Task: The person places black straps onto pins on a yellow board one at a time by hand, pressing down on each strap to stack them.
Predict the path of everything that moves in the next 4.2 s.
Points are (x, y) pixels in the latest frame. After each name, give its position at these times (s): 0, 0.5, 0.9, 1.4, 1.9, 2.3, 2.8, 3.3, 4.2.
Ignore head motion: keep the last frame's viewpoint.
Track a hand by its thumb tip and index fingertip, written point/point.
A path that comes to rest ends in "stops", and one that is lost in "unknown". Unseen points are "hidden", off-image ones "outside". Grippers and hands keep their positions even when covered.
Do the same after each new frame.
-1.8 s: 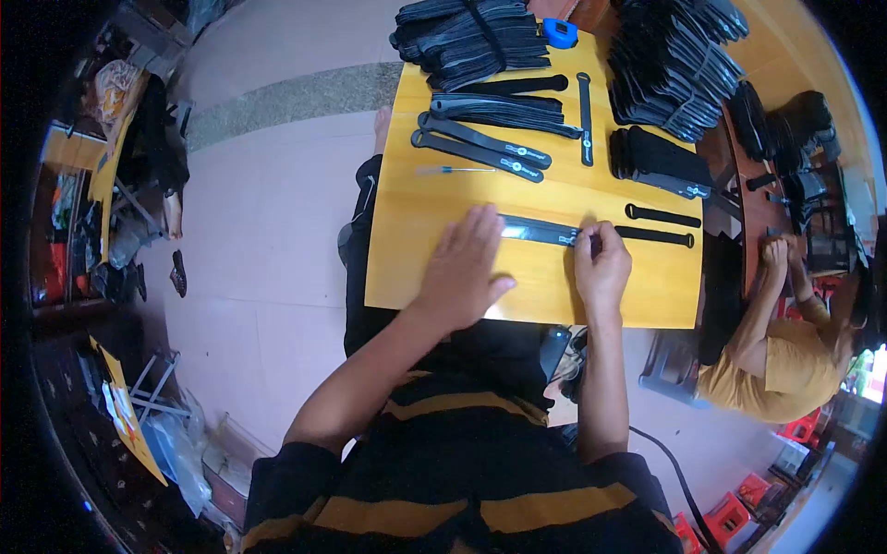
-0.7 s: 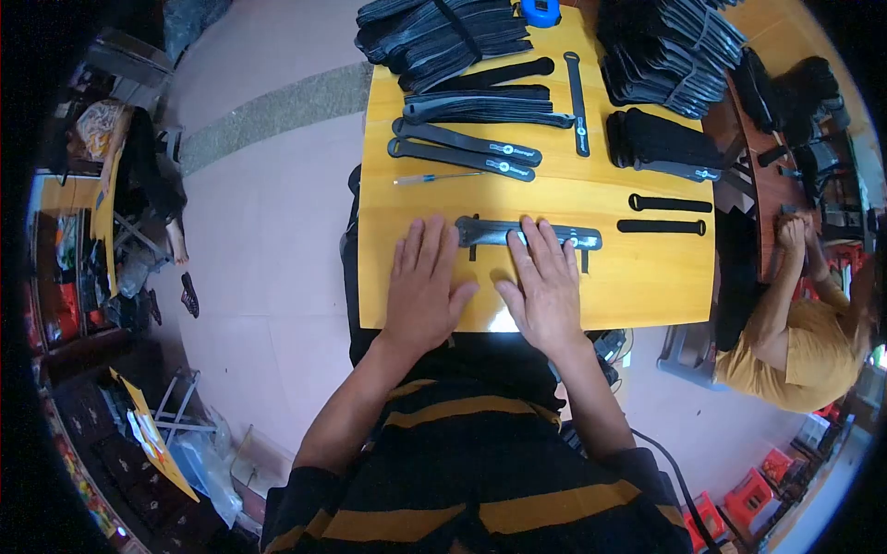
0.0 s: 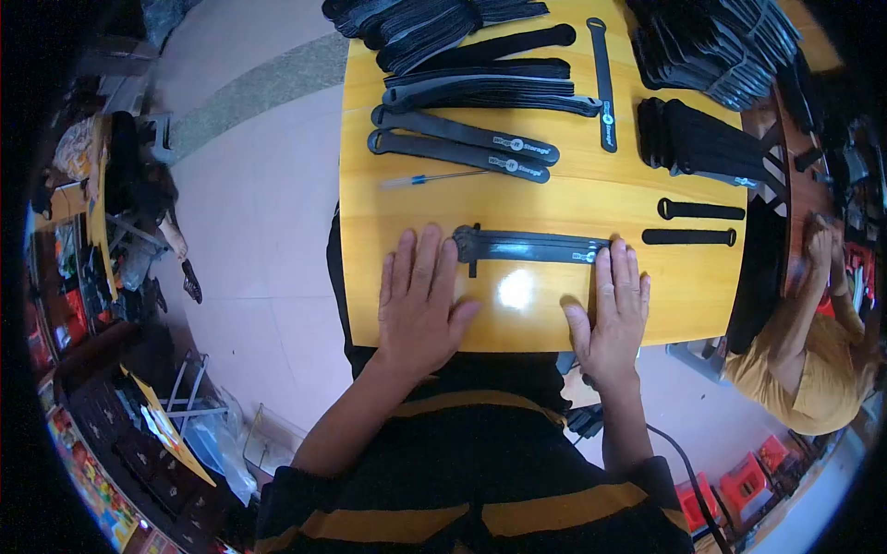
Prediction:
black strap with logo: (689, 237) (689, 237) (689, 237) (689, 237) (689, 237) (684, 269) (645, 333) (573, 376) (547, 292)
left hand: (470, 305)/(448, 245) (469, 305)/(446, 241) (571, 323)/(577, 255) (463, 322)/(434, 263) (456, 383)/(428, 339) (454, 394)/(430, 354) (465, 407)/(452, 371) (481, 417)/(487, 394) (452, 305)/(453, 314)
right hand: (563, 301)/(602, 251) (576, 298)/(623, 256) (579, 299)/(625, 258) (567, 310)/(616, 263) (624, 296)/(665, 260) (625, 309)/(670, 275) (619, 377)/(621, 367) (615, 408)/(618, 393) (626, 305)/(628, 293)

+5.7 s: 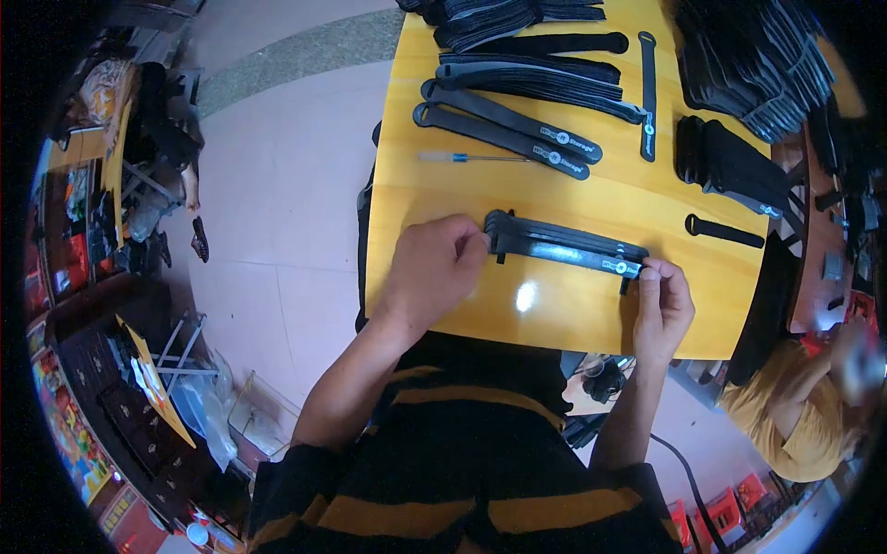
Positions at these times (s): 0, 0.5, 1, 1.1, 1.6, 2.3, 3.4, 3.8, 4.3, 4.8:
left hand: (482, 240)/(474, 248) (483, 240)/(474, 248) (483, 238)/(476, 247) (480, 237)/(477, 248) (483, 237)/(475, 248) (486, 238)/(477, 245) (498, 306)/(489, 228) (502, 307)/(489, 231) (502, 304)/(492, 230) (498, 306)/(486, 236)
right hand: (649, 268)/(646, 264) (648, 267)/(645, 264) (645, 265)/(643, 264) (645, 265)/(644, 265) (645, 263)/(644, 266) (645, 265)/(649, 265) (646, 267)/(649, 266) (599, 292)/(627, 266) (552, 313)/(613, 265) (589, 313)/(644, 278)

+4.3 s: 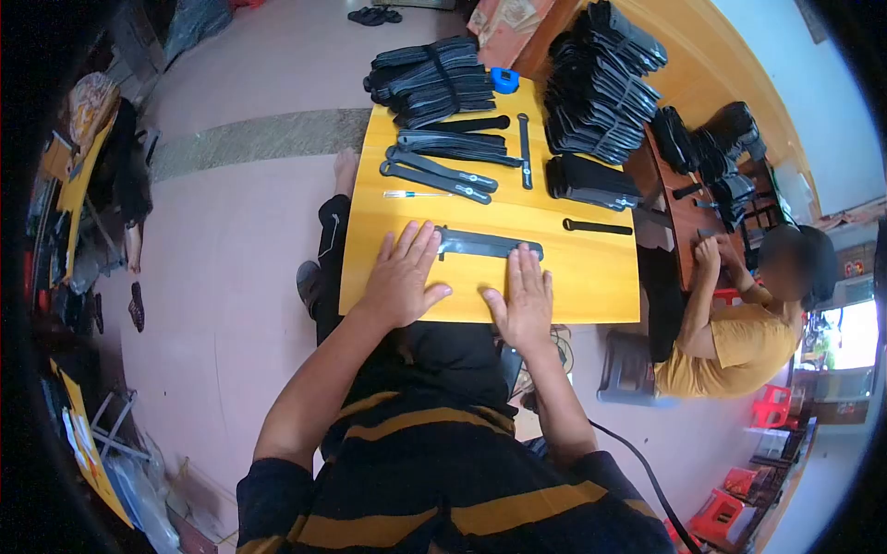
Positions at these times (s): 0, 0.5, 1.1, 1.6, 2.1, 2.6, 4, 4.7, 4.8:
black strap with logo: (599, 227) (599, 227) (600, 227) (591, 296) (543, 321) (475, 323) (483, 260) stops
left hand: (446, 290)/(435, 235) (444, 293)/(431, 238) (461, 351)/(459, 304) (471, 361)/(473, 321) (482, 357)/(488, 320) (467, 327)/(461, 322) (428, 246)/(421, 256) stops
right hand: (483, 290)/(518, 252) (510, 288)/(542, 260) (566, 243)/(584, 219) (553, 317)/(571, 288) (549, 332)/(545, 322) (485, 333)/(485, 321) (537, 254)/(536, 253) stops

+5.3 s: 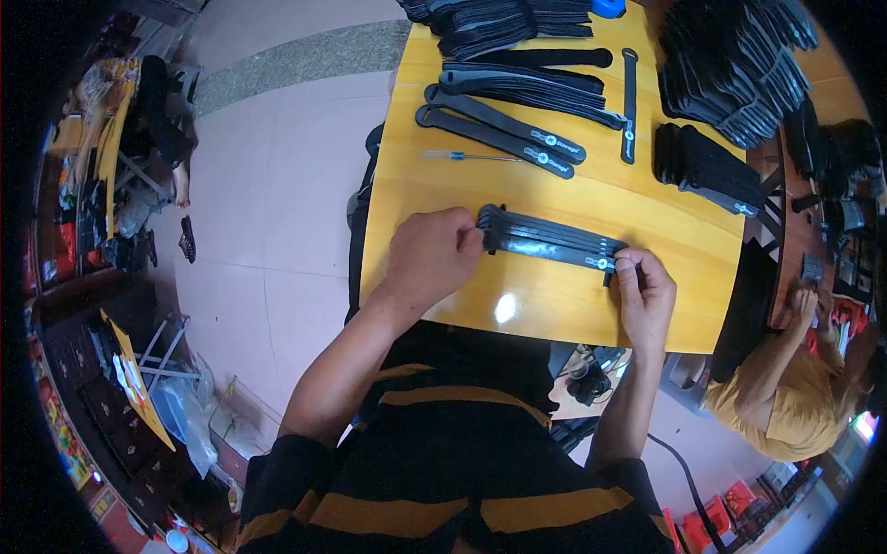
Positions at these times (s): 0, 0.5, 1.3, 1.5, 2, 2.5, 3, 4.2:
left hand: (476, 232)/(467, 238) (477, 233)/(464, 241) (477, 234)/(468, 245) (476, 233)/(468, 244) (477, 234)/(469, 245) (478, 233)/(467, 238) (479, 234)/(468, 241) (500, 308)/(486, 234)

